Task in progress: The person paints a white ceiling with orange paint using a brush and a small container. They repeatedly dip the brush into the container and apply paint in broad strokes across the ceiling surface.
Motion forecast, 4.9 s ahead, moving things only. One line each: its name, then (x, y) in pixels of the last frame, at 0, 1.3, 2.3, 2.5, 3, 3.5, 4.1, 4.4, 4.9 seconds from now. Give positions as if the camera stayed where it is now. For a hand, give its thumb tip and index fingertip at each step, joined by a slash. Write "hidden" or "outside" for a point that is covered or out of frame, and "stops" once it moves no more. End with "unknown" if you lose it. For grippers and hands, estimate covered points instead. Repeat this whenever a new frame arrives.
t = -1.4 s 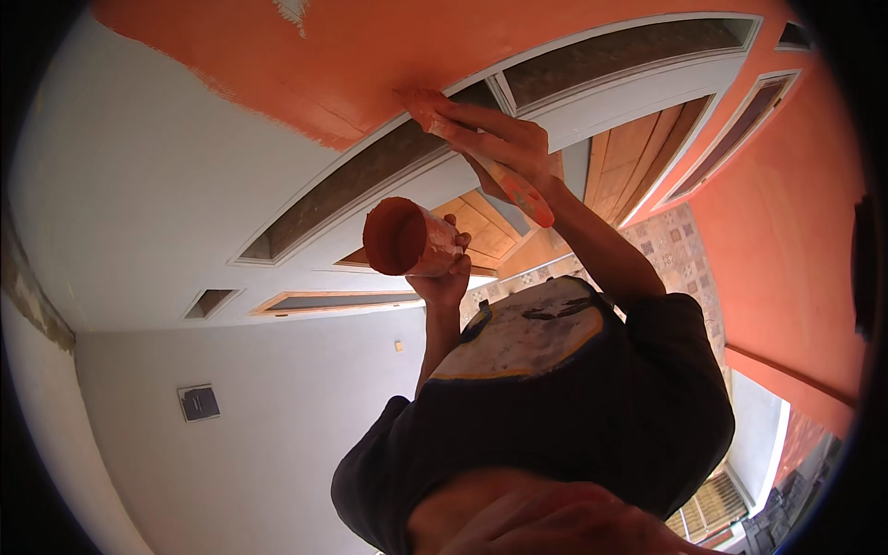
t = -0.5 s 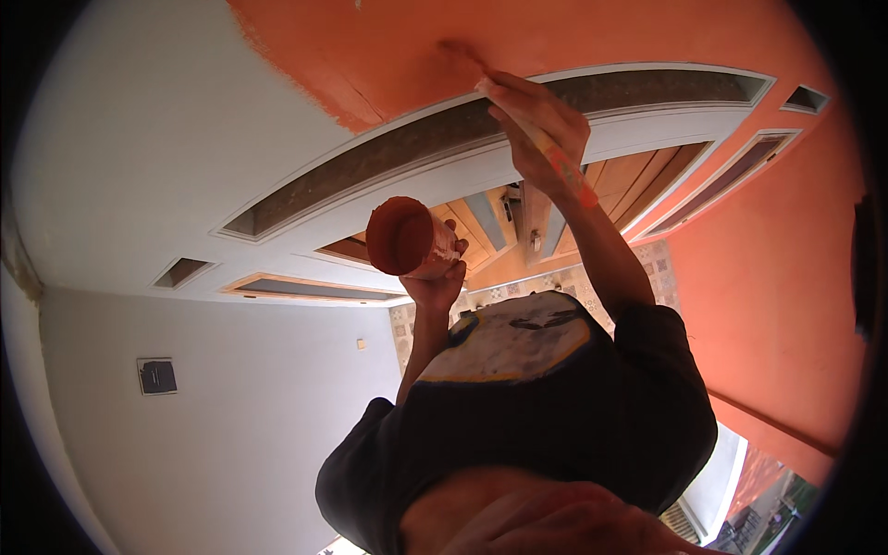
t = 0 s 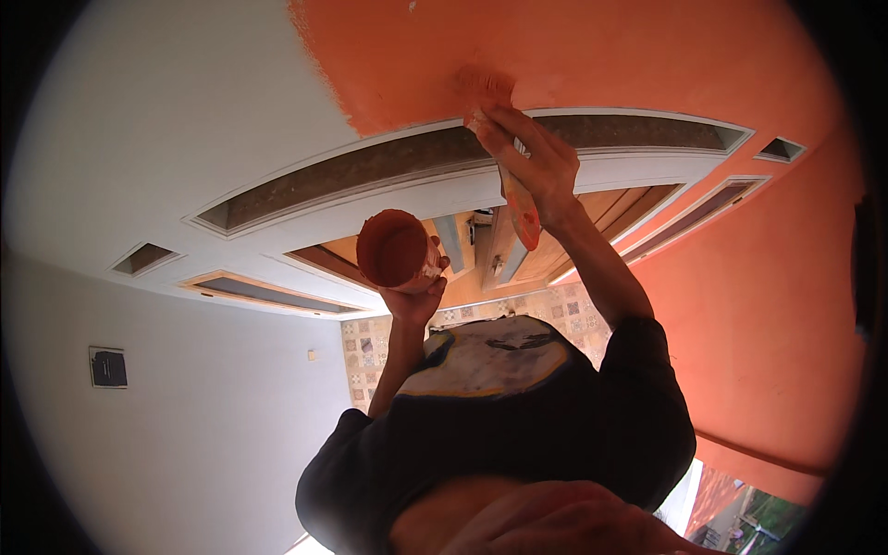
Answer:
orange-stained paintbrush: (508, 160) (486, 58) (500, 2) outside outside outside (465, 142) (643, 43) (486, 85)
small paint container: (398, 253) (409, 252) (406, 251) (408, 254) (403, 258) (391, 256) (382, 260) (377, 264) (369, 267)
left hand: (376, 258)/(406, 232) (381, 260)/(414, 232) (380, 259)/(408, 231) (381, 263)/(409, 235) (375, 266)/(404, 237) (367, 265)/(396, 232) (365, 266)/(389, 240) (359, 274)/(383, 245) (355, 274)/(376, 245)
right hand: (498, 140)/(480, 118) (488, 55)/(460, 36) (467, 11)/outside outside outside (483, 4)/outside (442, 132)/(427, 121) (593, 7)/outside (458, 77)/(449, 54)

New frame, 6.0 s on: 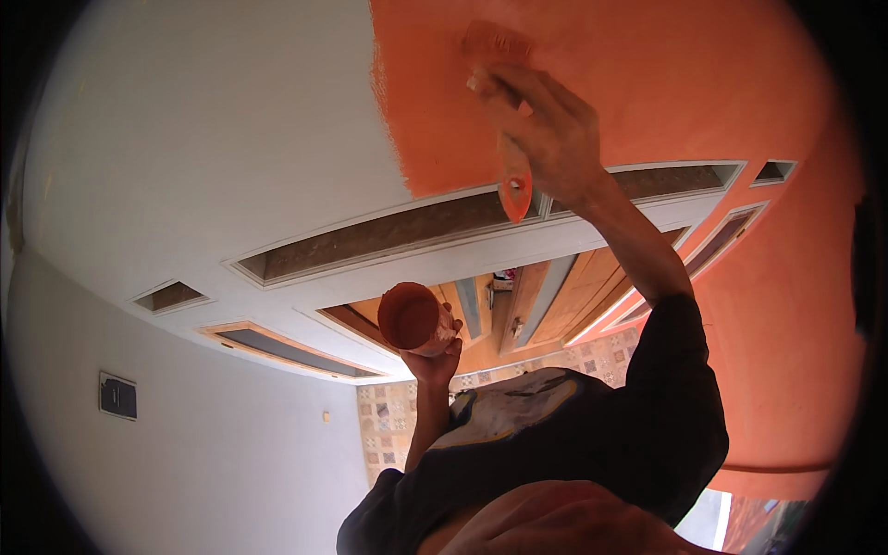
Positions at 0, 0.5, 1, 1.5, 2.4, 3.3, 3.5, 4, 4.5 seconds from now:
orange-stained paintbrush: (506, 122) (674, 41) (620, 10) (515, 104) outside (538, 17) (467, 210) (493, 151) (607, 57)
small paint container: (415, 319) (429, 316) (437, 306) (446, 290) (451, 293) (436, 307) stops
left hand: (399, 327)/(422, 301) (410, 323)/(435, 299) (416, 309)/(444, 288) (423, 297)/(457, 273) (428, 299)/(458, 276) (415, 312)/(442, 289) (416, 312)/(442, 288) (408, 317)/(438, 292) (408, 317)/(438, 292)
right hand: (502, 108)/(476, 89) (625, 8)/outside (583, 10)/outside (498, 102)/(473, 83) outside (522, 14)/outside (465, 179)/(447, 178) (495, 133)/(481, 127) (553, 47)/(553, 30)

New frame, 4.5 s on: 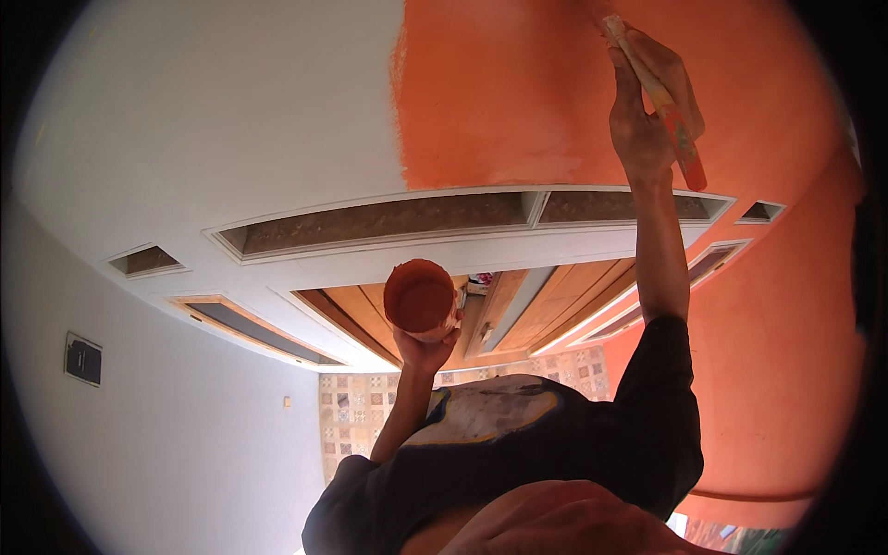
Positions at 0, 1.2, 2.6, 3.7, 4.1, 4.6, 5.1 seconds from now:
orange-stained paintbrush: (647, 80) (725, 6) outside outside outside outside outside
left hand: (396, 304)/(429, 281) (408, 297)/(442, 277) (411, 288)/(448, 271) (409, 292)/(440, 275) stops
right hand: (597, 61)/(603, 46) outside outside outside outside outside outside

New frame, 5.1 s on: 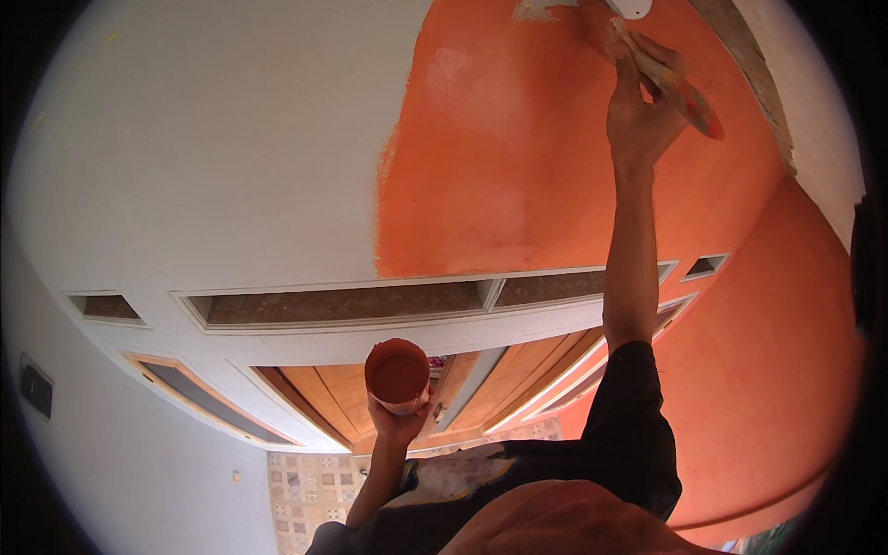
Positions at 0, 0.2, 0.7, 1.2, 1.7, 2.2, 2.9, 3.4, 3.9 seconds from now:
orange-stained paintbrush: (649, 67) (529, 114) (676, 84) (644, 115) (523, 232) (500, 249) (481, 276) (614, 168) (610, 164)
right hand: (605, 41)/(613, 34) (521, 96)/(522, 82) (642, 57)/(652, 47) (627, 103)/(633, 97) (507, 225)/(508, 211) (512, 228)/(509, 215) (488, 258)/(481, 250) (578, 140)/(581, 130) (573, 160)/(578, 146)

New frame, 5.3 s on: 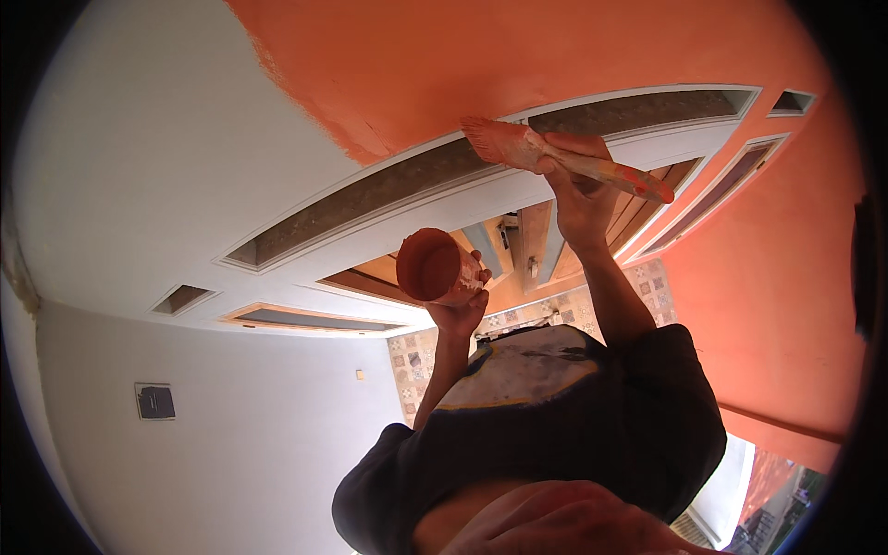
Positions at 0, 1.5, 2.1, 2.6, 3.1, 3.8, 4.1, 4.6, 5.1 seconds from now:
orange-stained paintbrush: (559, 157) (545, 199) (543, 196) (529, 204) (524, 210) (534, 221) (499, 231) (476, 231) (478, 223)
small paint container: (437, 268) (447, 247) (448, 249) (457, 248) (461, 251) (482, 260) stops
left hand: (419, 274)/(449, 247) (435, 252)/(460, 239) (434, 254)/(459, 235) (432, 253)/(463, 233) (427, 256)/(465, 236) (434, 254)/(469, 233) (443, 255)/(476, 235) (440, 257)/(475, 236) (437, 260)/(469, 245)
right hand: (540, 160)/(550, 137) (553, 194)/(552, 183) (552, 193)/(556, 174) (538, 194)/(536, 180) (531, 202)/(530, 179) (520, 221)/(520, 208) (481, 249)/(482, 236) (466, 254)/(465, 239) (458, 243)/(458, 225)

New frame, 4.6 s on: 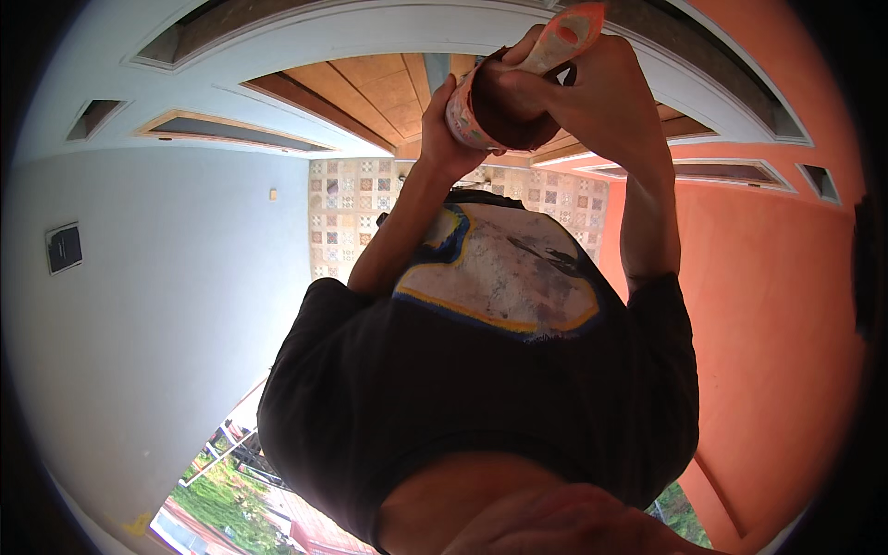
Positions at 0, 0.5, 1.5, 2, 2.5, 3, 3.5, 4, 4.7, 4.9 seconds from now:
orange-stained paintbrush: (538, 61) (566, 52) (587, 57) (556, 70) (606, 48) (582, 41) (613, 43) (573, 37) (600, 35) (608, 33)
small paint container: (499, 103) (501, 97) (504, 96) (501, 78) (508, 75) (505, 75) (488, 74) (504, 75) (487, 70) (493, 72)
left hand: (444, 76)/(497, 68) (438, 78)/(488, 75) (426, 78)/(497, 76) (443, 70)/(496, 64) (437, 69)/(491, 64) (432, 68)/(484, 63) (423, 71)/(474, 61) stops
right hand: (513, 81)/(516, 63) (527, 62)/(533, 40) (547, 62)/(561, 50) (526, 80)/(523, 55) (573, 43)/(581, 29) (566, 30)/(566, 25) (634, 24)/(625, 15) (547, 31)/(565, 24) (618, 15)/(615, 11) (621, 14)/(618, 8)

